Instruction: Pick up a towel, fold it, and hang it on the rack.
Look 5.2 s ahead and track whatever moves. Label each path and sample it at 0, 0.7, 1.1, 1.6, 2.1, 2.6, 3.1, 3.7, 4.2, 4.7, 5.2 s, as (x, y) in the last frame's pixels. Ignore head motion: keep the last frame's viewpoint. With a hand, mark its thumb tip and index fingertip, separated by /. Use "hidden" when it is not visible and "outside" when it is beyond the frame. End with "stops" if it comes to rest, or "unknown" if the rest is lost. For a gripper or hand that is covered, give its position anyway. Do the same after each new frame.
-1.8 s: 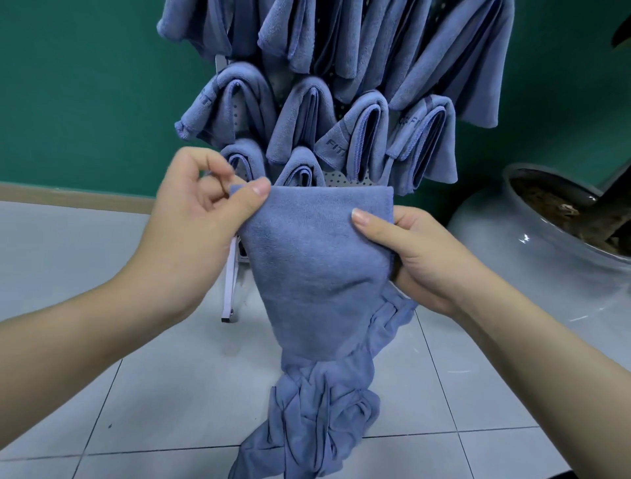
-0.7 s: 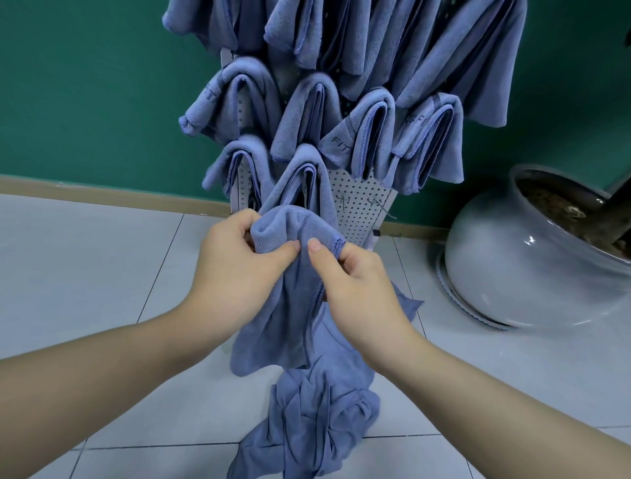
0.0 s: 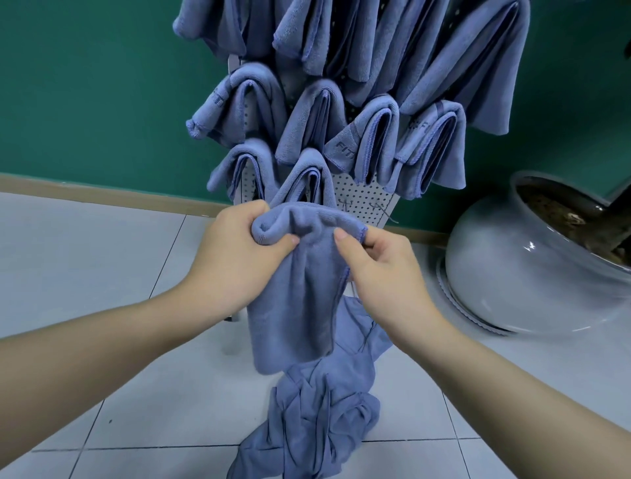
blue towel: (298, 281) (319, 253) (312, 276) (324, 253) (369, 216) (362, 235) (302, 261) (315, 270) (368, 211) (375, 167) (360, 164)
left hand: (295, 236)/(262, 243) (312, 269)/(318, 256) (325, 253)/(303, 238) (348, 267)/(346, 252) (344, 303)/(345, 287) (351, 283)/(351, 251) (321, 242)/(331, 226) (330, 225)/(309, 211) (377, 242)/(386, 213) (360, 169)/(376, 161) (343, 171)/(356, 163)
right hand: (333, 226)/(335, 251) (325, 243)/(310, 264) (319, 243)/(313, 248) (387, 170)/(355, 156) (423, 137)/(404, 135) (413, 171)/(394, 173) (368, 248)/(374, 166) (348, 239)/(339, 211) (377, 200)/(374, 193) (395, 177)/(381, 167) (379, 175)/(370, 168)

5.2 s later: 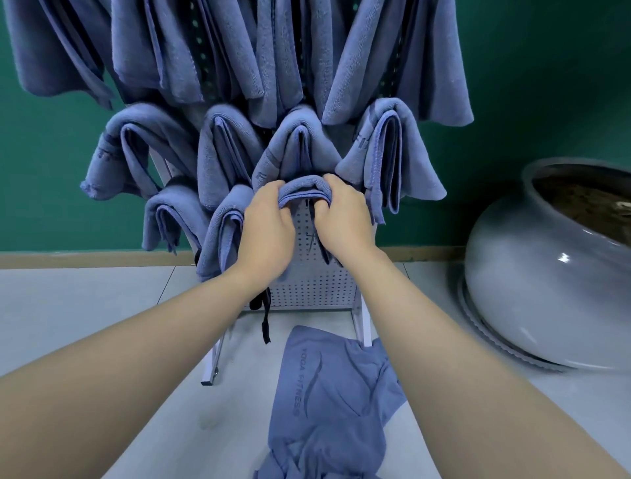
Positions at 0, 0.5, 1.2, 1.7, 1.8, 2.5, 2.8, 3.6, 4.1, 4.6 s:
blue towel: (305, 193) (305, 205) (300, 221) stops
blue towel: (330, 390) (330, 390) (330, 390) (325, 379) (323, 375) (154, 384) (36, 393) outside outside outside
left hand: (277, 206)/(294, 194) (295, 223)/(309, 216) (285, 377)/(281, 355) (286, 405)/(281, 417) (290, 392)/(282, 398) (173, 250)/(160, 264) (79, 208)/(107, 252) (122, 351)/(152, 344) (166, 375)/(175, 378) (154, 382)/(187, 354)
right hand: (327, 202)/(317, 195) (324, 212)/(316, 198) (348, 378)/(345, 389) (329, 429)/(339, 408) (320, 420)/(336, 389) (230, 338)/(266, 324) (218, 263)/(260, 277) (160, 386)/(175, 359) (181, 324)/(189, 297) (179, 349)/(179, 345)

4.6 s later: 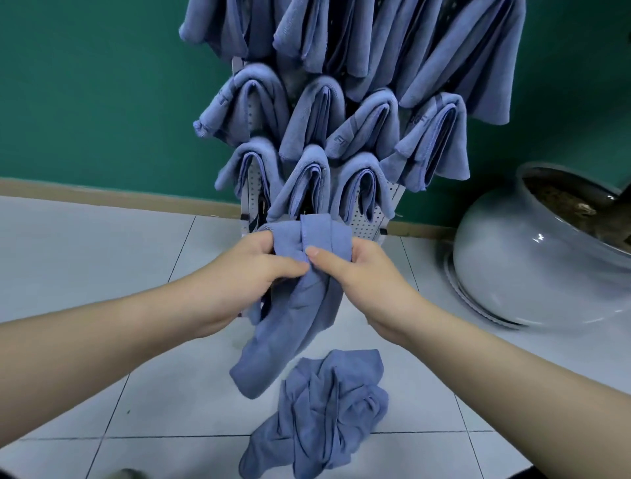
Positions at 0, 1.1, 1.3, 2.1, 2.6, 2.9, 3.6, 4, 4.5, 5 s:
blue towel: (296, 291) (294, 311) (298, 289) (312, 251) (305, 231) (308, 240) (314, 226) (310, 222) (307, 272) (300, 339)
left hand: (305, 266)/(320, 254) (307, 259)/(315, 246) (280, 244)/(286, 243) (231, 188)/(243, 198) (210, 163)/(225, 176) (225, 175)/(238, 182) (214, 156)/(221, 173) (204, 161)/(192, 160) (232, 229)/(222, 232) (306, 275)/(310, 269)
right hand: (310, 251)/(303, 251) (317, 250)/(318, 267) (340, 231)/(342, 245) (408, 202)/(396, 196) (414, 195)/(402, 203) (418, 192)/(411, 193) (434, 175)/(421, 175) (435, 175)/(440, 172) (381, 241)/(387, 245) (315, 275)/(306, 288)

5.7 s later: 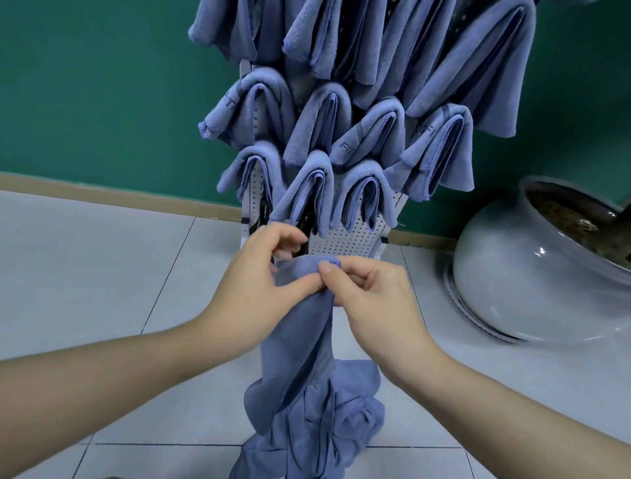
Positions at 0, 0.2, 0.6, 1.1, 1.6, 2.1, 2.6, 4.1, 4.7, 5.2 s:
blue towel: (298, 336) (309, 327) (338, 278) (351, 291) (344, 267) (304, 289) (292, 296) (328, 265) (323, 241) (390, 172)
left hand: (324, 276)/(309, 249) (330, 295)/(305, 279) (308, 246)/(298, 230) (310, 248)/(325, 226) (305, 219)/(259, 220) (297, 259)/(300, 231) (302, 241)/(273, 255) (338, 296)/(334, 267) (331, 291)/(320, 270) (331, 295)/(322, 294)
right hand: (324, 268)/(314, 286) (351, 231)/(350, 258) (405, 208)/(401, 231) (399, 182)/(402, 240) (402, 174)/(388, 220) (346, 217)/(341, 247) (317, 244)/(328, 288) (361, 183)/(341, 179) (338, 179)/(326, 175) (447, 85)/(428, 78)

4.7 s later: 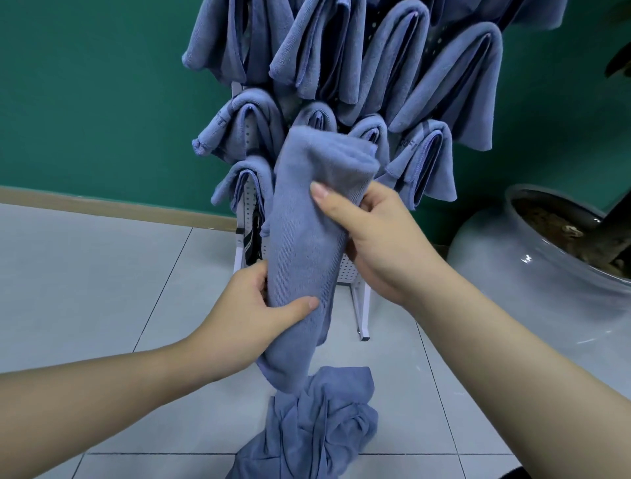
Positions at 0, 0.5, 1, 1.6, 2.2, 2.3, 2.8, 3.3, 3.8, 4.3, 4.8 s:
blue towel: (306, 252) (366, 187) (348, 211) (300, 263) (270, 284) (269, 289) (328, 272) (410, 239) (442, 203) (423, 189) (430, 176)
left hand: (314, 299)/(305, 279) (314, 302)/(306, 302) (340, 283)/(325, 241) (306, 278)/(305, 260) (285, 266)/(306, 256) (285, 271)/(307, 261) (321, 310)/(322, 260) (398, 247)/(383, 228) (426, 201)/(429, 203) (401, 189)/(403, 192) (408, 179)/(415, 175)
right hand: (317, 195)/(306, 191) (413, 110)/(397, 103) (377, 159)/(355, 153) (375, 222)/(368, 225) (312, 267)/(318, 204) (320, 272)/(306, 215) (356, 259)/(342, 237) (416, 243)/(404, 221) (451, 214)/(437, 204) (433, 199)/(419, 186) (437, 187)/(422, 170)

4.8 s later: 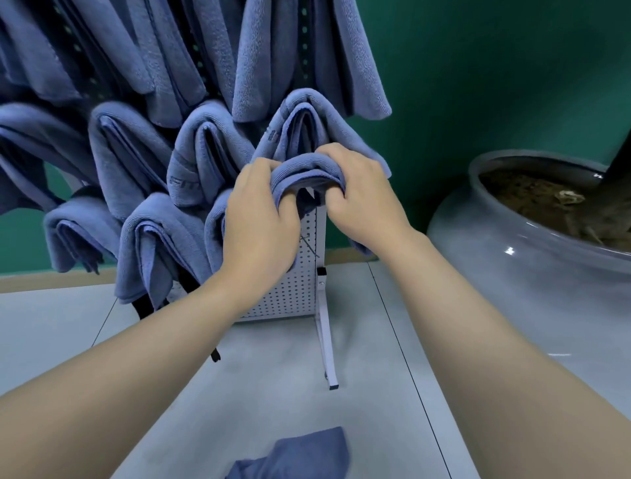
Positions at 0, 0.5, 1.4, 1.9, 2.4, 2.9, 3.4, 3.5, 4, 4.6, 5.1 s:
blue towel: (308, 176) (302, 191) (294, 227) stops
blue towel: (301, 457) (301, 457) (301, 457) outside (273, 436) (215, 283) (137, 346) (124, 353) (133, 318) (188, 403) (156, 367)
left hand: (283, 186)/(290, 178) (276, 197)/(280, 199) (268, 303)/(279, 293) outside (220, 406)/(208, 432) (90, 299)/(96, 265) outside outside outside outside outside
right hand: (339, 187)/(314, 167) (328, 203)/(314, 188) (309, 271)/(308, 251) outside/(322, 460) (282, 413)/(281, 417) (148, 262)/(164, 263) (99, 240)/(83, 231) (56, 231)/(25, 226) outside outside/(65, 351) outside/(33, 387)

